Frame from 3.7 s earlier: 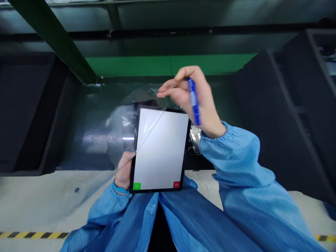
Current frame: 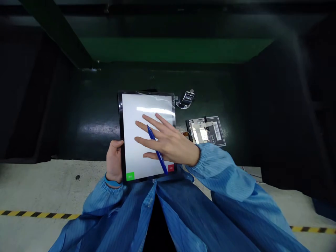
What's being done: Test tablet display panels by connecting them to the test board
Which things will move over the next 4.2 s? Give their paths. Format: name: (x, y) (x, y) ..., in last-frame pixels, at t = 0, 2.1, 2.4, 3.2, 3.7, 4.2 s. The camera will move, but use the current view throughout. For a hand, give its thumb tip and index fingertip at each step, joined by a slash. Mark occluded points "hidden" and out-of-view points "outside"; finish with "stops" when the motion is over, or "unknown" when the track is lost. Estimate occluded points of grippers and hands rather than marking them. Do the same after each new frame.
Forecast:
tablet display panel: (149, 137) (141, 174) (138, 151) (140, 131) (138, 132) (136, 134)
blue pen: (158, 150) (186, 138) (190, 109) (189, 127) (186, 129) (194, 109)
orange flex cable: (184, 134) hidden hidden (174, 127) (171, 124) (173, 141)
left hand: (125, 138)/(132, 134) (118, 145)/(134, 134) (119, 135)/(133, 126) (162, 121)/(168, 122) (162, 124)/(159, 126) (134, 160)/(147, 145)
right hand: (145, 154)/(137, 144) (171, 130)/(165, 134) (173, 109)/(179, 92) (170, 120)/(182, 120) (164, 125)/(179, 124) (186, 109)/(185, 90)

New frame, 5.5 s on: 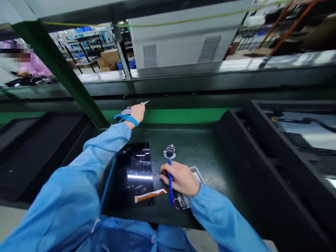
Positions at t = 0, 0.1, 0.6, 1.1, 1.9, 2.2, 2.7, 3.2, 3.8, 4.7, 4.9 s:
tablet display panel: (129, 112) (135, 108) (131, 111) (131, 111) (131, 111) (131, 111) (131, 111) (131, 111) (131, 111) (131, 111) hidden
blue pen: (170, 182) (171, 183) (180, 196) (186, 178) (165, 209) (153, 207) (152, 200) (143, 205) (162, 195) (159, 181) (159, 181)
orange flex cable: (150, 195) (150, 195) (162, 193) (161, 186) (137, 192) (156, 191) (135, 197) (157, 194) (153, 203) (155, 191) (155, 192)
left hand: (140, 109)/(142, 105) (154, 105)/(152, 96) (137, 210)/(144, 178) unknown
right hand: (162, 175)/(161, 172) (160, 185)/(161, 175) (165, 197)/(158, 188) (166, 173)/(171, 175) (156, 189)/(157, 178) (131, 192)/(141, 198) (130, 188)/(140, 198) (126, 194)/(132, 203) (150, 196)/(156, 193) (145, 181)/(156, 179) (146, 181)/(157, 180)

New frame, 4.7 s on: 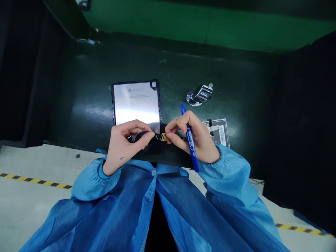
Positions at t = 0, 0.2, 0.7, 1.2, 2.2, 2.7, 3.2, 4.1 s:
tablet display panel: (137, 114) (137, 114) (137, 114) (137, 114) (137, 114) (142, 134) (107, 97) (139, 126)
blue pen: (190, 137) (191, 138) (191, 138) (191, 138) (199, 150) (142, 171) (197, 176) (231, 145)
orange flex cable: (167, 139) (167, 139) (167, 139) (166, 139) (177, 136) stops
clear protective film: hidden hidden hidden hidden hidden hidden (107, 97) (141, 126)
left hand: (151, 132)/(151, 134) (155, 133)/(154, 135) (154, 133)/(154, 134) (160, 134)/(161, 139) (99, 122)/(103, 110) (87, 127)/(83, 119) (95, 119)/(100, 113) (119, 130)/(116, 126)
right hand: (166, 134)/(184, 134) (168, 135)/(187, 135) (168, 134)/(186, 136) (169, 134)/(186, 137) (159, 149)/(160, 141) (138, 169)/(127, 170) (175, 146)/(173, 127) (222, 128)/(216, 126)

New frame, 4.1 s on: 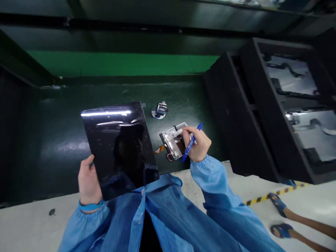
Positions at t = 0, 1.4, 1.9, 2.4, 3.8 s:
tablet display panel: (121, 149) hidden hidden (139, 151) hidden
blue pen: (192, 142) (199, 174) hidden hidden (172, 105)
clear protective film: (121, 149) (130, 165) hidden hidden (116, 122)
right hand: (182, 132)/(178, 131) (155, 163)/(163, 171) unknown

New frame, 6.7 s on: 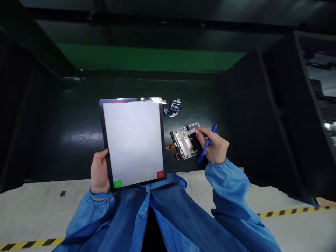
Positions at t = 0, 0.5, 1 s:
blue pen: (208, 143) (200, 141) (198, 151)
left hand: (110, 148)/(112, 152) (106, 148)/(108, 152) (111, 144)/(121, 146)
right hand: (199, 132)/(195, 129) (192, 130)/(189, 128) (181, 136)/(178, 130)

